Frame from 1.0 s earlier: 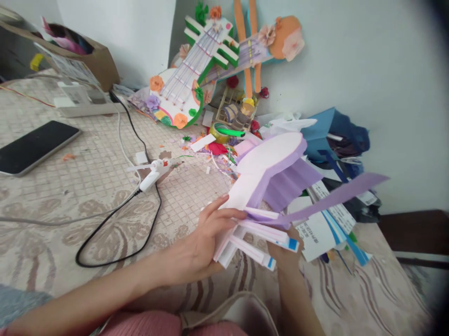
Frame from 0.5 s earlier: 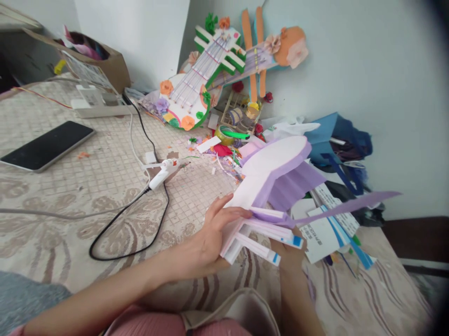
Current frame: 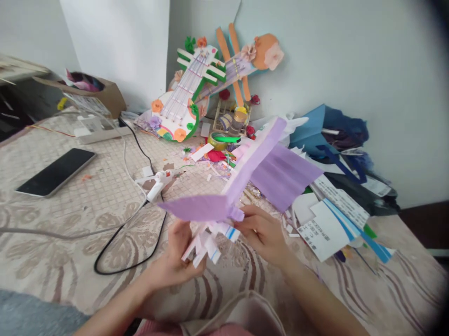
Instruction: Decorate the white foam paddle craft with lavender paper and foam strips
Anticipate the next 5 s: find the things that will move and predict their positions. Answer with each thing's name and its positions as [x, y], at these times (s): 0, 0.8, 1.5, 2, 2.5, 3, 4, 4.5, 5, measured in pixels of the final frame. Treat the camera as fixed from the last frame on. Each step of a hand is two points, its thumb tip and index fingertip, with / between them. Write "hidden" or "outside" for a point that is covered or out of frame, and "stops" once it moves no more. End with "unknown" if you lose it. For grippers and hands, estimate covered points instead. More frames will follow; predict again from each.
white foam paddle craft with lavender paper trim: [235, 191] [230, 186] [234, 187] [237, 185] [239, 188] [248, 193] [242, 191] stops
right hand: [242, 224]/[233, 230] [237, 217]/[233, 220] [245, 214]/[241, 217] [247, 213]/[249, 220] [246, 214]/[244, 214] [255, 225]/[256, 230] [257, 229]/[260, 219] unknown

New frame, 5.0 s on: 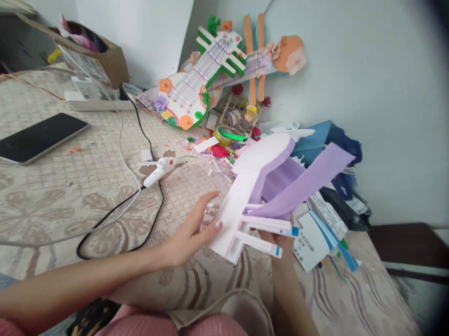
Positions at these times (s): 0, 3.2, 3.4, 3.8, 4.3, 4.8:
white foam paddle craft with lavender paper trim: [246, 191] [237, 212] [233, 209] [236, 213] stops
left hand: [221, 224]/[220, 196] [222, 230]/[222, 223] [218, 227]/[216, 204] [242, 306]/[245, 242] [228, 312]/[251, 255] [234, 307]/[255, 256]

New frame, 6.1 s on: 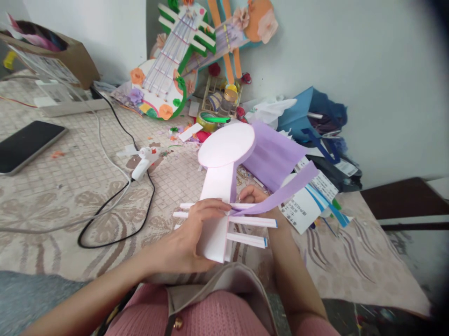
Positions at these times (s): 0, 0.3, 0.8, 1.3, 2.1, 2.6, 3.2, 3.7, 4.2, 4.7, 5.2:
white foam paddle craft with lavender paper trim: [220, 185] [220, 186] [220, 187] [220, 187] [221, 186] [217, 180] [214, 177] [215, 178] [213, 180] [207, 182] [214, 182]
left hand: [222, 262]/[230, 219] [222, 263]/[231, 220] [221, 265]/[231, 222] [222, 262]/[232, 222] [228, 264]/[232, 222] [216, 255]/[207, 210] [208, 251]/[183, 205] [207, 255]/[183, 205] [209, 257]/[188, 205] [205, 264]/[180, 209] [206, 260]/[183, 210]
right hand: [250, 214]/[240, 200] [244, 218]/[239, 202] [244, 219]/[239, 203] [245, 219]/[239, 203] [244, 217]/[238, 203] [237, 208]/[235, 191] [224, 204]/[221, 205] [224, 205]/[219, 205] [227, 206]/[219, 209] [226, 208]/[219, 212] [227, 210]/[220, 212]

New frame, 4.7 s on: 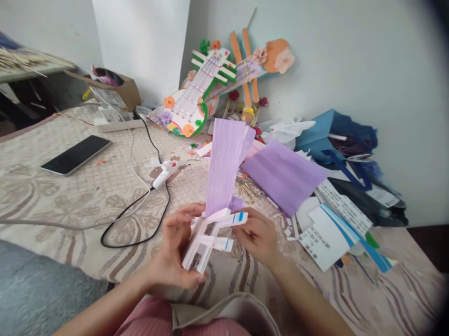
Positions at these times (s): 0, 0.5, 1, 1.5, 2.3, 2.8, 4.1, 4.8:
white foam paddle craft with lavender paper trim: [218, 198] [225, 198] [229, 197] [225, 196] [229, 197] [230, 196] [230, 197] [232, 201]
left hand: [209, 282]/[192, 221] [211, 278]/[194, 222] [218, 278]/[200, 220] [220, 281]/[200, 221] [224, 290]/[207, 232] [223, 283]/[208, 232] [222, 274]/[218, 247] [216, 268]/[221, 263]
right hand: [235, 225]/[228, 229] [236, 228]/[228, 229] [238, 226]/[231, 229] [243, 222]/[240, 229] [247, 233]/[245, 233] [247, 233]/[243, 236] [247, 235]/[246, 231] [250, 240]/[244, 237]

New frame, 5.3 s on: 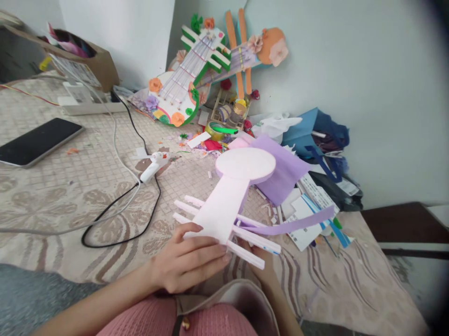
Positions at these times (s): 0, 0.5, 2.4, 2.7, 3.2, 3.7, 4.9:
white foam paddle craft with lavender paper trim: [229, 200] [229, 202] [228, 203] [228, 199] [224, 193] [222, 189] [223, 189]
left hand: [213, 262]/[227, 262] [212, 270]/[227, 271] [216, 271]/[233, 266] [214, 268]/[226, 255] [216, 273]/[218, 227] [219, 271]/[216, 223] [223, 280]/[229, 218]

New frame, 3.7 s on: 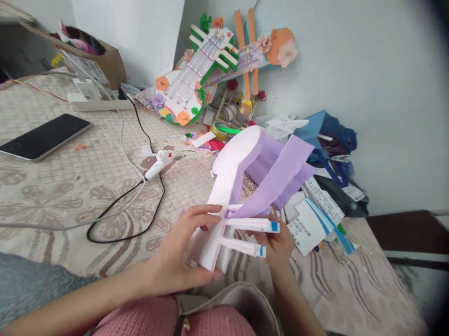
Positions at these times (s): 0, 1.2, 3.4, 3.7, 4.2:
left hand: [223, 272]/[221, 224] [227, 282]/[235, 219] [209, 277]/[213, 208] [213, 271]/[217, 209] [213, 277]/[218, 210]
right hand: [254, 227]/[251, 229] [246, 227]/[245, 227] [239, 218]/[235, 222] stops

